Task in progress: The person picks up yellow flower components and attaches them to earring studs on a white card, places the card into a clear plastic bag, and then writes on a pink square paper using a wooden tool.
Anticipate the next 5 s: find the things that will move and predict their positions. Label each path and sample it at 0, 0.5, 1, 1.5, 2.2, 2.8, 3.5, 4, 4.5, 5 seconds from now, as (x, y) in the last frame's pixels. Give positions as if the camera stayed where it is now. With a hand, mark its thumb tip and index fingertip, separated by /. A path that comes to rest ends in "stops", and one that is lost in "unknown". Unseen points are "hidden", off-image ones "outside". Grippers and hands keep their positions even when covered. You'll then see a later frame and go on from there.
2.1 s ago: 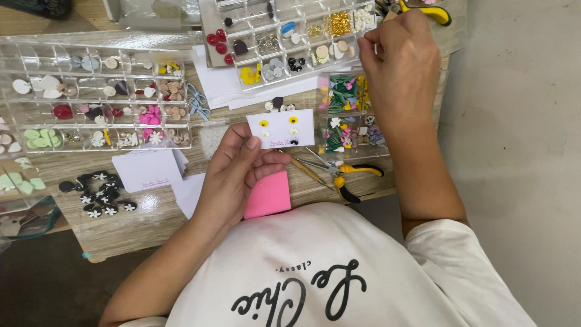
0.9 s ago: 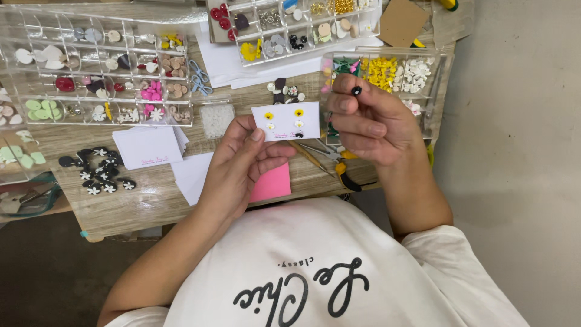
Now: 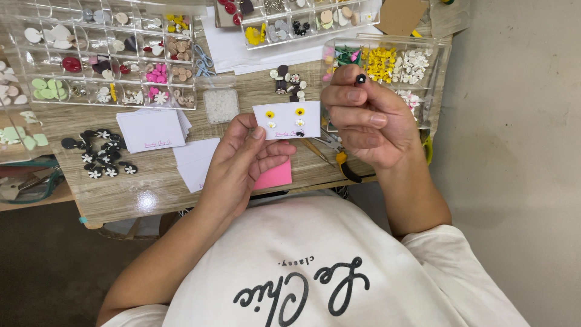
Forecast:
white earring card with flower studs: (288, 121) (289, 122) (290, 122) (289, 123) (289, 116) (289, 103) (288, 102) (274, 104) (266, 107) (268, 112)
black flower stud earring: (360, 79) (360, 83) (359, 84) (366, 90) (388, 27) hidden hidden hidden hidden hidden
left hand: (261, 131)/(264, 125) (262, 131)/(265, 126) (262, 133)/(265, 126) (262, 133)/(265, 129) (263, 128)/(266, 124) (263, 113)/(269, 110) (262, 111)/(266, 109) (248, 114)/(253, 110) (239, 118)/(243, 119) (240, 123)/(245, 122)
right hand: (366, 85)/(356, 74) (362, 89)/(356, 78) (362, 88)/(355, 79) (368, 86)/(365, 83) (389, 30)/(398, 18) (379, 7)/(375, 5) (351, 10)/(349, 1) (310, 21)/(306, 16) (310, 17)/(308, 19) (307, 20)/(308, 22)

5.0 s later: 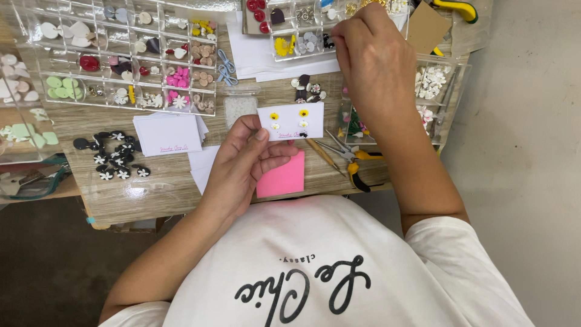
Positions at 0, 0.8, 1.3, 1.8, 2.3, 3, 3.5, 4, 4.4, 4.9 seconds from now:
black flower stud earring: hidden hidden (367, 75) (378, 89) (379, 100) (385, 101) (375, 105) (340, 42) hidden hidden
right hand: (339, 32)/(339, 34) (341, 35)/(342, 36) (366, 71)/(366, 77) (376, 84)/(372, 89) (378, 98)/(374, 100) (379, 96)/(376, 102) (376, 100)/(372, 102) (348, 37)/(348, 44) (338, 44)/(335, 40) (337, 41)/(338, 41)

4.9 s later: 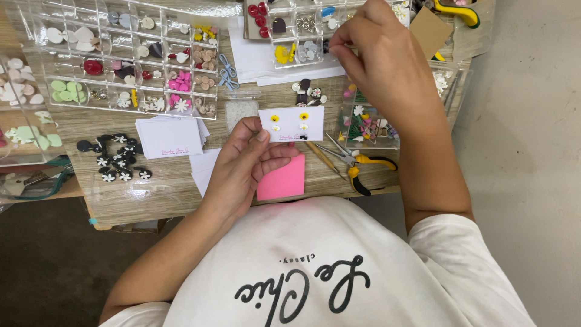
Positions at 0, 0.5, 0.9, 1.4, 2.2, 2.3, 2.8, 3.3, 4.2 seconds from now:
black flower stud earring: hidden (356, 65) (348, 65) (349, 66) (360, 70) (362, 73) (368, 121) stops
right hand: (339, 46)/(339, 46) (361, 58)/(351, 57) (373, 68)/(346, 57) (374, 71)/(347, 58) (380, 74)/(354, 65) (378, 77)/(354, 69) (402, 123)/(365, 108) (404, 125)/(362, 107) (402, 126)/(366, 111)

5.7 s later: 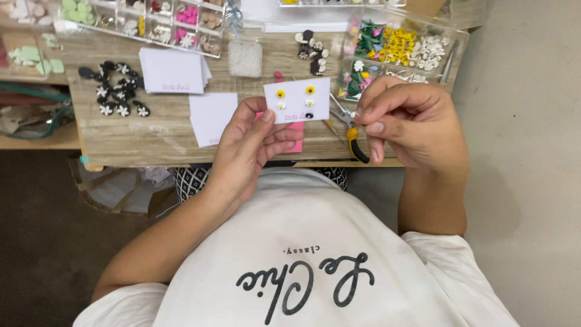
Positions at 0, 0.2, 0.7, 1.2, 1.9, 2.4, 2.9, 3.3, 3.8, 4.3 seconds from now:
white earring card with flower studs: (297, 101) (288, 100) (290, 114) (288, 116) (281, 113) (300, 112) (302, 124) (286, 119) (217, 101) (211, 102)
black flower stud earring: (358, 121) (331, 129) (283, 140) (280, 142) (269, 128) (286, 126) (289, 138) (276, 135) (207, 116) (202, 117)
left hand: (270, 113)/(273, 110) (261, 118)/(265, 113) (264, 132)/(267, 126) (263, 136)/(267, 130) (255, 130)/(263, 123) (274, 127)/(277, 124) (317, 140)/(308, 126) (308, 130)/(304, 126) (232, 111)/(225, 115) (226, 120)/(222, 110)
right hand: (367, 127)/(367, 119) (332, 136)/(334, 117) (288, 137)/(286, 131) (287, 139)/(283, 130) (309, 122)/(322, 84) (314, 119)/(324, 121) (318, 136)/(326, 134) (308, 130)/(315, 128) (257, 69)/(255, 63) (250, 58)/(257, 61)

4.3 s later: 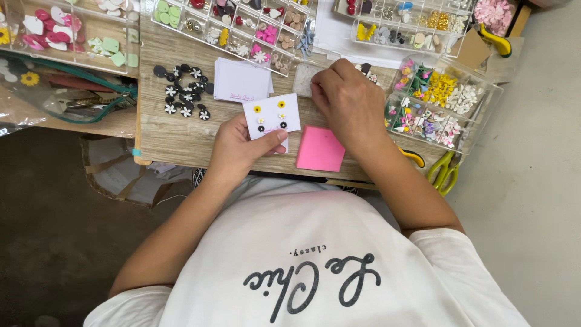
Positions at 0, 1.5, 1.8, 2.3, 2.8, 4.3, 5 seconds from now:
white earring card with flower studs: (271, 115) (284, 117) (287, 119) (285, 134) (285, 138) (312, 196) (311, 186)
black flower stud earring: (261, 128) (272, 128) (277, 129) (273, 146) (275, 150) hidden (299, 183)
left hand: (284, 135)/(279, 124) (300, 131)/(290, 128) (304, 132)/(294, 129) (301, 147)/(290, 143) (301, 150)/(292, 146) (328, 200)/(324, 191) (326, 195)/(321, 182)
right hand: (315, 81)/(321, 85) (333, 87)/(335, 86) (321, 139)/(323, 134) (328, 144)/(325, 141) (320, 147)/(324, 146) (340, 184)/(332, 179) (344, 194)/(332, 185)

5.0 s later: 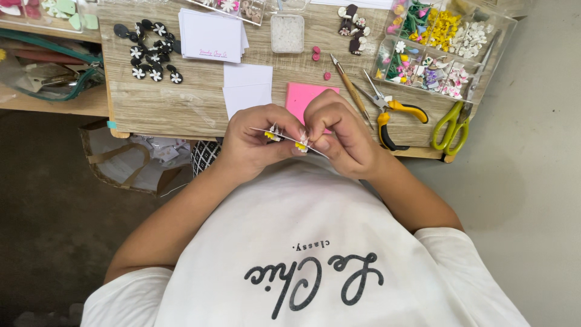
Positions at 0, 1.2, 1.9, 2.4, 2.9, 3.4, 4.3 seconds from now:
white earring card with flower studs: (289, 140) (266, 85) (246, 48) (240, 45) (237, 45) (261, 71) (305, 150)
black flower stud earring: (275, 137) (251, 92) (235, 64) (228, 61) (225, 62) hidden hidden
left hand: (306, 149)/(300, 134) (275, 93)/(265, 79) (235, 72)/(219, 74) (229, 66)/(220, 64) (227, 67)/(217, 66) (242, 83)/(230, 70) (288, 140)/(289, 127)
right hand: (321, 141)/(311, 136) (298, 94)/(299, 88) (301, 37)/(299, 34) (286, 38)/(291, 37) (277, 35)/(282, 34) (291, 41)/(292, 38) (290, 123)/(299, 117)

